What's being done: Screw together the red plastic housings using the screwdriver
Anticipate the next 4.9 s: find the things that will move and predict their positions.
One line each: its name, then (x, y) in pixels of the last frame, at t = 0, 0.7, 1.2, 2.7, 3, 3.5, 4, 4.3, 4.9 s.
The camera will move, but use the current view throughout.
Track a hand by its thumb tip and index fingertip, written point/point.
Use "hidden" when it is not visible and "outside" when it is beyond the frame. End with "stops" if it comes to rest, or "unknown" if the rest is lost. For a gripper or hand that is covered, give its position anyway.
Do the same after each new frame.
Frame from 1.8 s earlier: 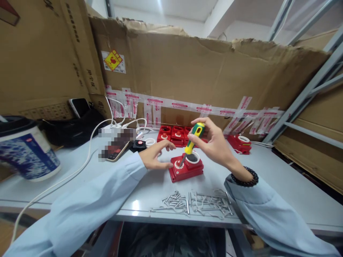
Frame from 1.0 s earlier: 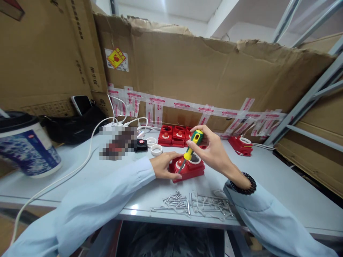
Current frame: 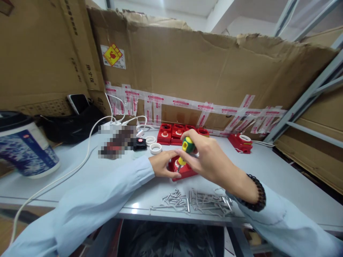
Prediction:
left hand: (180, 177)/(186, 157) (180, 177)/(182, 159) (180, 177)/(184, 157) (187, 165)/(182, 154) (185, 162)/(184, 149) (185, 162)/(186, 155) (184, 165)/(184, 158) (185, 164)/(185, 159) (181, 173)/(179, 172)
right hand: (178, 150)/(182, 143) (179, 138)/(189, 139) (174, 146)/(176, 136) (179, 144)/(180, 142) (182, 145)/(182, 143) (184, 149)/(181, 142) (185, 153)/(180, 144) (186, 153)/(177, 137) (179, 149)/(179, 135)

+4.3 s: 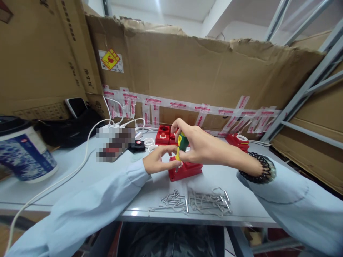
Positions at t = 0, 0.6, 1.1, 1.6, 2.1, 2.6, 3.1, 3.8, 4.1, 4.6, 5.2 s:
green and yellow screwdriver: (180, 149) (181, 150) (177, 144) (210, 133) (212, 149) (209, 153) (228, 147) (224, 149) (223, 148) stops
red housing cover: (185, 166) (185, 166) (185, 166) (185, 166) (187, 162) (186, 159) (204, 135) (200, 137) (200, 138) stops
white plastic ring: (190, 158) (190, 158) (190, 158) (190, 158) (190, 158) (193, 152) (215, 130) (211, 133) (209, 134) stops
black plastic insert: hidden hidden hidden hidden hidden hidden (192, 158) (157, 144) (140, 144) stops
left hand: (183, 164)/(183, 160) (179, 173)/(177, 172) (180, 169)/(177, 167) (180, 202)/(178, 197) (182, 179)/(183, 153) (180, 174)/(182, 148) (195, 167)/(197, 154) (164, 148)/(164, 142) (147, 147)/(146, 140) (144, 142)/(145, 141) (144, 137)/(144, 136)
right hand: (183, 154)/(174, 138) (176, 150)/(175, 136) (179, 142)/(172, 125) (209, 125)/(213, 114) (201, 154)/(200, 146) (198, 166)/(193, 147) (212, 143)/(214, 131) (208, 145)/(210, 134) (207, 146)/(209, 134) stops

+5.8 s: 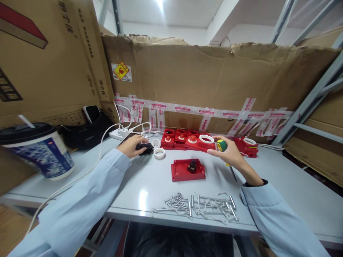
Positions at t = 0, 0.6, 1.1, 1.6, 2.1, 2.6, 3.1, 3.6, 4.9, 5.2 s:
green and yellow screwdriver: (225, 153) (224, 153) (224, 153) (221, 152) (218, 156) (219, 155) (218, 155) (211, 154) (208, 162) (206, 167)
red housing cover: (200, 143) (200, 144) (199, 144) (196, 147) (194, 154) (203, 151) (203, 162) (196, 152) (193, 158) (190, 163)
white plastic ring: (207, 139) (206, 140) (206, 140) (202, 142) (190, 150) (195, 148) (194, 156) (188, 145) (186, 156) (182, 160)
left hand: (147, 149)/(149, 145) (146, 150)/(149, 145) (157, 148)/(158, 145) (165, 143)/(168, 138) (192, 157)/(196, 141) (196, 156)/(199, 140) (196, 166)/(202, 144) (187, 146)/(191, 139) (185, 166)/(188, 148) (184, 151)/(181, 163)
right hand: (208, 151)/(211, 140) (208, 152)/(210, 140) (208, 152)/(210, 140) (205, 156)/(207, 140) (199, 168)/(205, 138) (201, 162)/(206, 138) (207, 160)/(202, 145) (193, 164)/(200, 139) (195, 167)/(198, 145) (197, 165)/(192, 154)

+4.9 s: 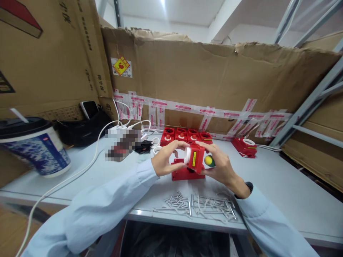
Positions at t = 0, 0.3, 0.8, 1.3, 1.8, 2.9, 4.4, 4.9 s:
green and yellow screwdriver: (210, 161) (207, 167) (211, 164) (213, 161) (216, 160) (208, 161) (228, 149) (250, 143)
red housing cover: (195, 158) (191, 162) (196, 159) (199, 156) (203, 153) (190, 165) (219, 142) (218, 141)
red housing base plate: (188, 173) (188, 173) (188, 173) (188, 173) (188, 173) (189, 175) (219, 150) (218, 149)
white plastic ring: (188, 155) (183, 159) (187, 155) (162, 140) hidden (158, 147) stops
left hand: (186, 165)/(190, 147) (186, 150)/(182, 162) (186, 165)/(189, 147) (168, 148)/(163, 138) (180, 160)/(184, 139) (182, 178)/(182, 157) (176, 174)/(181, 156) (176, 173)/(181, 157)
right hand: (196, 166)/(200, 144) (199, 164)/(194, 153) (197, 166)/(202, 145) (198, 164)/(204, 144) (196, 167)/(208, 139) (202, 177)/(196, 156) (219, 152)/(230, 144) (240, 143)/(256, 138)

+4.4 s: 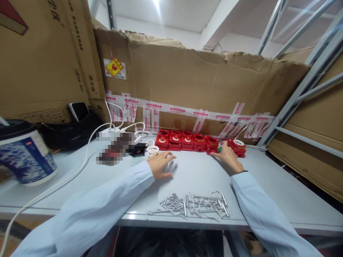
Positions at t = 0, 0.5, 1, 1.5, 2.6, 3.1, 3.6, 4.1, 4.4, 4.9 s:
green and yellow screwdriver: (220, 149) (240, 143) (244, 153) (250, 169) (201, 163) (200, 161) (215, 169) (223, 161) (221, 182) (205, 185)
red housing with white ring: (237, 148) (233, 146) (235, 149) (231, 165) (178, 158) (179, 159) (175, 159) stops
short white string: hidden hidden hidden hidden (192, 167) (192, 169) (204, 173) (217, 172) (213, 191) hidden
left hand: (171, 175)/(176, 158) (171, 175)/(176, 158) (170, 175)/(175, 159) (171, 175)/(176, 159) (172, 171)/(177, 146) (174, 171)/(180, 148) (170, 171)/(176, 148) unknown
right hand: (212, 153)/(221, 144) (231, 144)/(245, 139) (232, 156)/(244, 152) (238, 179)/(243, 164) (193, 169)/(192, 170) (193, 168)/(196, 170) (217, 175)/(216, 175) (218, 166)/(217, 165) (218, 186)/(219, 186) (202, 193)/(203, 191)

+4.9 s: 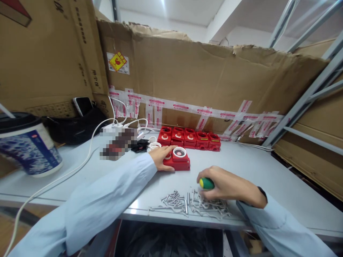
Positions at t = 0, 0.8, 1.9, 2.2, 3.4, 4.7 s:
green and yellow screwdriver: (208, 184) (208, 153) (208, 152) (208, 153) (205, 152) (201, 150)
red housing with white ring: (177, 158) (183, 166) (182, 165) (182, 166) (182, 166) (185, 170)
left hand: (174, 171)/(177, 147) (181, 176)/(184, 154) (181, 176)/(184, 154) (181, 176)/(184, 154) (181, 177)/(184, 154) (198, 160)/(202, 149)
right hand: (204, 192)/(205, 190) (206, 136)/(207, 144) (208, 137)/(210, 142) (208, 138)/(210, 142) (198, 137)/(216, 145) (198, 152)/(194, 144)

